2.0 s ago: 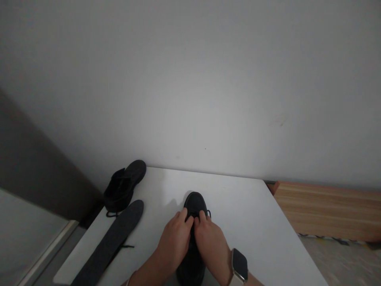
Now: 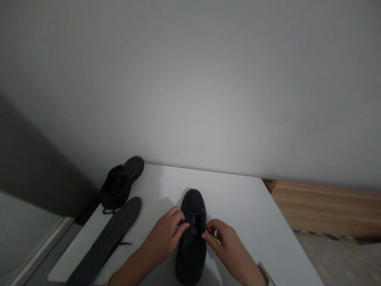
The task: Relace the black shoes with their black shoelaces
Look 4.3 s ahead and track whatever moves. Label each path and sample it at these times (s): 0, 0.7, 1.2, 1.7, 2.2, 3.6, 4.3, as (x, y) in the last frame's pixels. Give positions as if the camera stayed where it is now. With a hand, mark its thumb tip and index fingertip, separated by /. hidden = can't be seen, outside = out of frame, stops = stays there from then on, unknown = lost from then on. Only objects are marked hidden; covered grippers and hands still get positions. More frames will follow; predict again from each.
black leather shoe: (192, 236) (191, 236) (190, 228) stops
left hand: (187, 224)/(186, 231) (191, 236)/(192, 248) (180, 229)/(179, 239) (169, 230)/(168, 241) (181, 212)/(182, 220) (176, 213)/(176, 215) (173, 210)/(173, 217)
right hand: (206, 230)/(207, 232) (199, 244)/(200, 254) (208, 239)/(213, 250) (232, 237)/(220, 238) (212, 208)/(207, 206) (224, 211)/(221, 211) (221, 215)/(216, 215)

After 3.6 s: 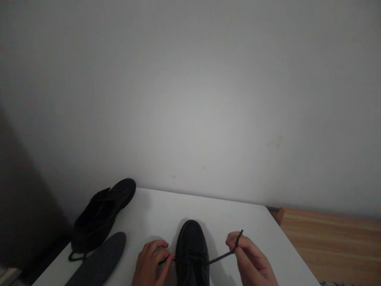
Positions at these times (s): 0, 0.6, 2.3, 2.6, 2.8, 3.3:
black leather shoe: (192, 258) (192, 258) hidden hidden hidden (191, 266)
black shoelace: (197, 257) (194, 261) (191, 255) (190, 256) (190, 254) (191, 259)
left hand: (171, 256)/(170, 259) (168, 251)/(166, 263) (162, 243)/(162, 264) (163, 246)/(164, 260) (163, 246)/(165, 261) (167, 250)/(168, 264)

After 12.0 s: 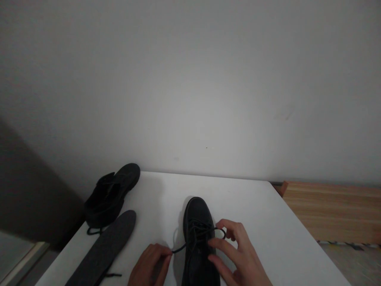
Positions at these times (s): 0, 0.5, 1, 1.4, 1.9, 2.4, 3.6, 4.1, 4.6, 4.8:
black shoelace: (201, 233) (197, 230) (198, 232) (196, 232) (200, 231) (199, 231) (205, 231) (207, 228) (212, 239) (211, 234)
right hand: (217, 251)/(209, 244) (200, 247)/(200, 240) (202, 248)/(200, 246) (200, 245)/(202, 252) unknown

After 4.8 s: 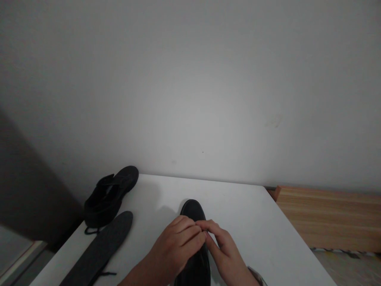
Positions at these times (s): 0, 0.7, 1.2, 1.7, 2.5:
left hand: (202, 241)/(207, 244) (180, 231)/(182, 236) (201, 232)/(200, 233) (199, 234)/(197, 242) (190, 241)/(201, 244)
right hand: (202, 232)/(196, 224) (210, 234)/(208, 239) (211, 238)/(207, 241) (200, 238)/(199, 231) (205, 240)/(197, 229)

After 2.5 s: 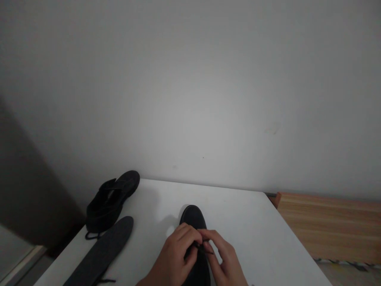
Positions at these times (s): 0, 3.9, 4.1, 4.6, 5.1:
black shoelace: (201, 245) (268, 204) stops
black leather shoe: (112, 203) (133, 210) (164, 236) (188, 239) (192, 243)
left hand: (191, 247)/(201, 250) (137, 236)/(135, 240) (161, 264)/(164, 275) (197, 259)/(196, 275) (195, 281)/(190, 251)
right hand: (206, 246)/(197, 235) (218, 241)/(214, 248) (219, 241)/(214, 249) (220, 241)/(217, 250) (221, 240)/(218, 249)

